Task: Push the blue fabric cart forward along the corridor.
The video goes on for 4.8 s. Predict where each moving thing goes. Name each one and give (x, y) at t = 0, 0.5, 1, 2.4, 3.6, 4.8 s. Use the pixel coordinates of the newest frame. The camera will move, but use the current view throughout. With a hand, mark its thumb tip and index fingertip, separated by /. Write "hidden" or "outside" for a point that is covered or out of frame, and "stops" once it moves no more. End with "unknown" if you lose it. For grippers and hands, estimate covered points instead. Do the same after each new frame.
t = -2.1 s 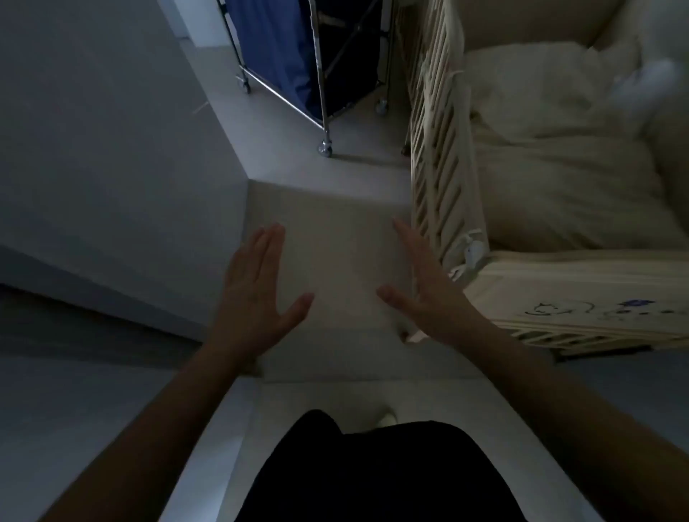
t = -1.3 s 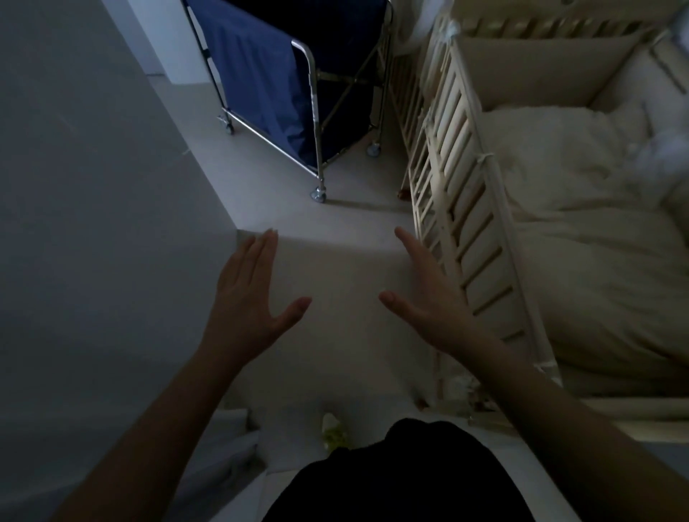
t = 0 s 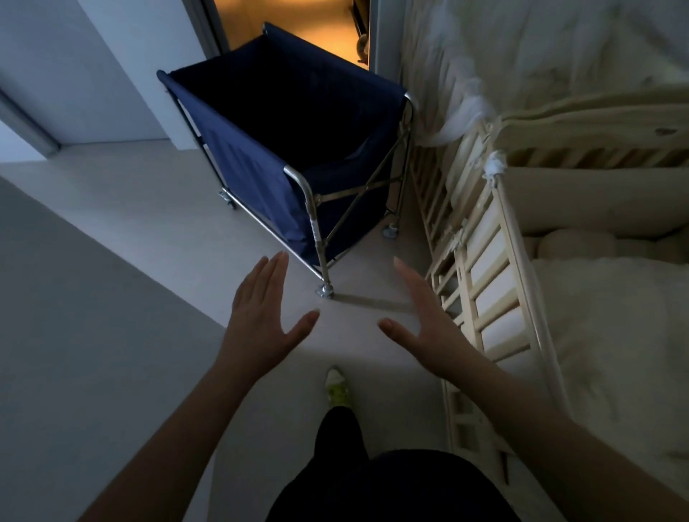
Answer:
blue fabric cart: (293, 142) (293, 142) (293, 142) (293, 142) (275, 166) (228, 192)
left hand: (317, 308)/(284, 256) (304, 172)/(282, 142) (335, 126)/(310, 94) (318, 139)/(298, 121) (293, 159)/(285, 169) (261, 169)/(253, 176)
right hand: (378, 321)/(395, 259) (345, 184)/(365, 149) (378, 105)/(393, 86) (372, 105)/(365, 79) (377, 107)/(365, 106) (327, 112)/(308, 105)

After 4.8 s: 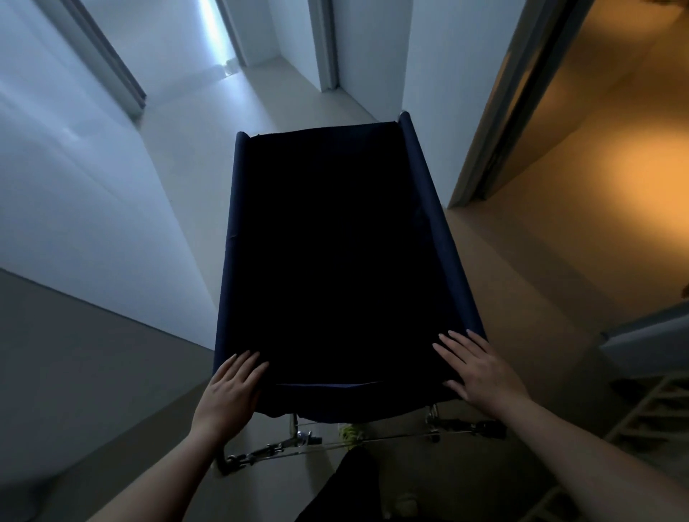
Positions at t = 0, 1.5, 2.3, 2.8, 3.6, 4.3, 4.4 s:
blue fabric cart: (339, 269) (258, 148) (225, 99) (212, 74) (189, 44) (173, 23) (170, 20)
left hand: (259, 387)/(262, 368) (215, 210)/(214, 210) (183, 138)/(184, 143) (176, 104)/(177, 108) (155, 63)/(156, 69) (135, 39)/(137, 42) (134, 36)/(136, 38)
right hand: (449, 389)/(441, 348) (339, 172)/(336, 166) (286, 104)/(288, 103) (266, 70)/(269, 71) (237, 35)/(236, 36) (209, 12)/(212, 14) (206, 7)/(209, 10)

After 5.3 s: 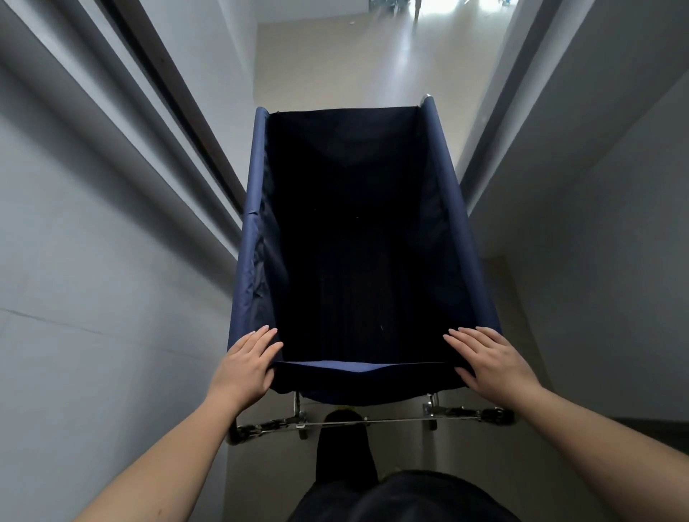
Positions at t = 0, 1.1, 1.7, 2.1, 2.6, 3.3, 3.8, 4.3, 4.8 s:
blue fabric cart: (355, 250) (344, 92) (339, 46) (330, 20) outside outside outside outside outside
left hand: (271, 374)/(272, 357) (282, 184)/(287, 169) (285, 124)/(289, 113) (283, 87)/(286, 83) (284, 51)/(283, 58) (287, 20)/(284, 27) outside/(284, 4) outside outside
right hand: (460, 371)/(453, 343) (417, 158)/(416, 152) (403, 99)/(402, 98) (390, 70)/(390, 70) (381, 41)/(382, 40) (376, 8)/(374, 9) outside outside outside

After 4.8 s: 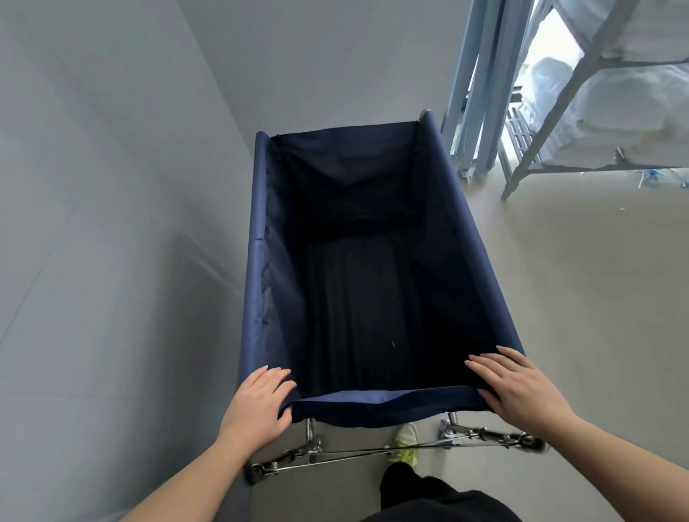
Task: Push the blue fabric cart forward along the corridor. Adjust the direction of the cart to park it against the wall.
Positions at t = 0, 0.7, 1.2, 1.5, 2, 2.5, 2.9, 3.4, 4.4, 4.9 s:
blue fabric cart: (364, 269) (350, 189) (342, 163) (342, 159) (346, 161) (347, 158) (347, 164) (345, 162) (352, 157) (371, 158)
left hand: (287, 416)/(289, 399) (274, 293)/(276, 285) (269, 252)/(268, 248) (290, 250)/(286, 253) (375, 296)/(373, 273) (447, 262)/(432, 233) (450, 260)/(430, 238) (414, 266)/(409, 247) (328, 236)/(331, 211) (362, 207)/(363, 200)
right hand: (482, 389)/(473, 366) (439, 284)/(435, 272) (415, 251)/(416, 242) (408, 241)/(410, 234) (434, 213)/(417, 213) (455, 232)/(440, 222) (444, 232)/(440, 229) (416, 247)/(413, 235) (409, 210)/(389, 181) (492, 200)/(480, 173)

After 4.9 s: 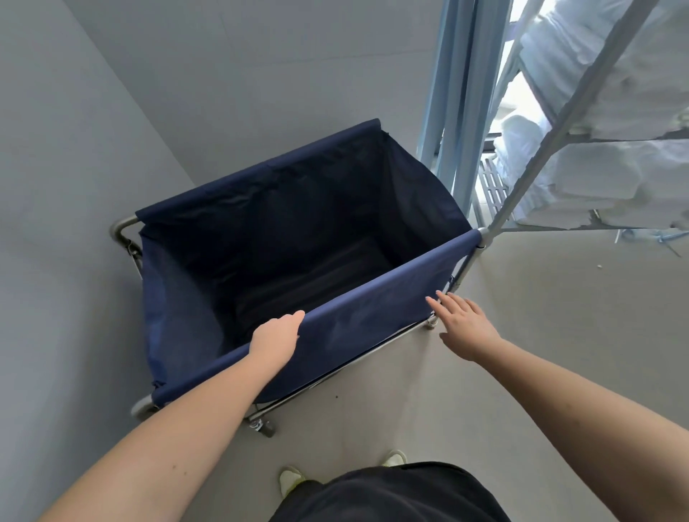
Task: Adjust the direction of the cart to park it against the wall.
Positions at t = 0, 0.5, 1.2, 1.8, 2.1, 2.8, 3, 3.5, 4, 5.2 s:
blue fabric cart: (307, 269) (294, 241) (267, 202) (278, 182) (290, 173) (296, 163) (294, 162) (319, 154) (335, 142) (345, 161)
left hand: (293, 331)/(295, 320) (254, 309)/(262, 299) (250, 263)/(252, 251) (313, 235)/(306, 229) (304, 236)/(306, 233) (422, 216)/(407, 223) (423, 212)/(407, 221) (401, 210)/(399, 215) (388, 214)/(368, 211) (438, 276)/(416, 256)
right hand: (443, 326)/(430, 292) (445, 278)/(438, 248) (399, 246)/(392, 235) (387, 230)/(385, 222) (398, 225)/(387, 213) (424, 177)/(414, 169) (411, 160)/(402, 153) (393, 165)/(377, 163) (400, 197)/(378, 199) (399, 222)/(385, 219)

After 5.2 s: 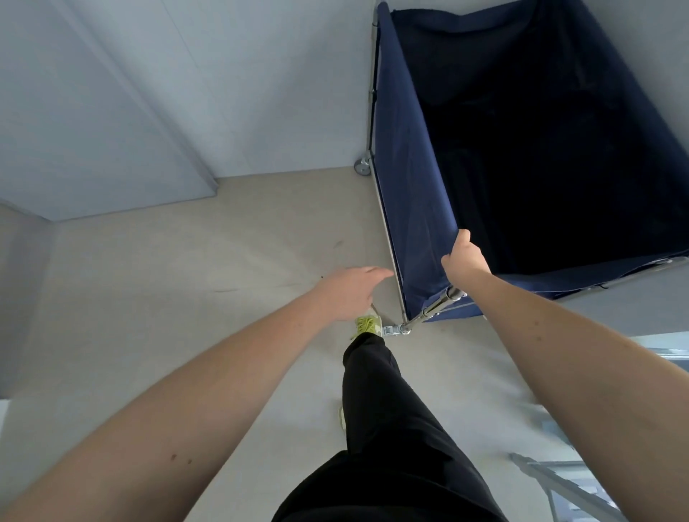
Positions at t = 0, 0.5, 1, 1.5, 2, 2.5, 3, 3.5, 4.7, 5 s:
blue fabric cart: (522, 161) (521, 154) (518, 154) (547, 164) (564, 156) (555, 151) (543, 148) (538, 151) (539, 146) (540, 143)
left hand: (361, 289)/(390, 267) (354, 277)/(382, 255) (346, 284)/(371, 263) (422, 269)/(423, 252) (461, 260)/(440, 222) (440, 252)/(422, 213) (432, 248)/(416, 211) stops
right hand: (453, 260)/(458, 244) (457, 259)/(464, 244) (455, 257)/(463, 243) (450, 245)/(463, 231) (659, 240)/(651, 222) (668, 246)/(655, 241) (645, 259)/(641, 254) stops

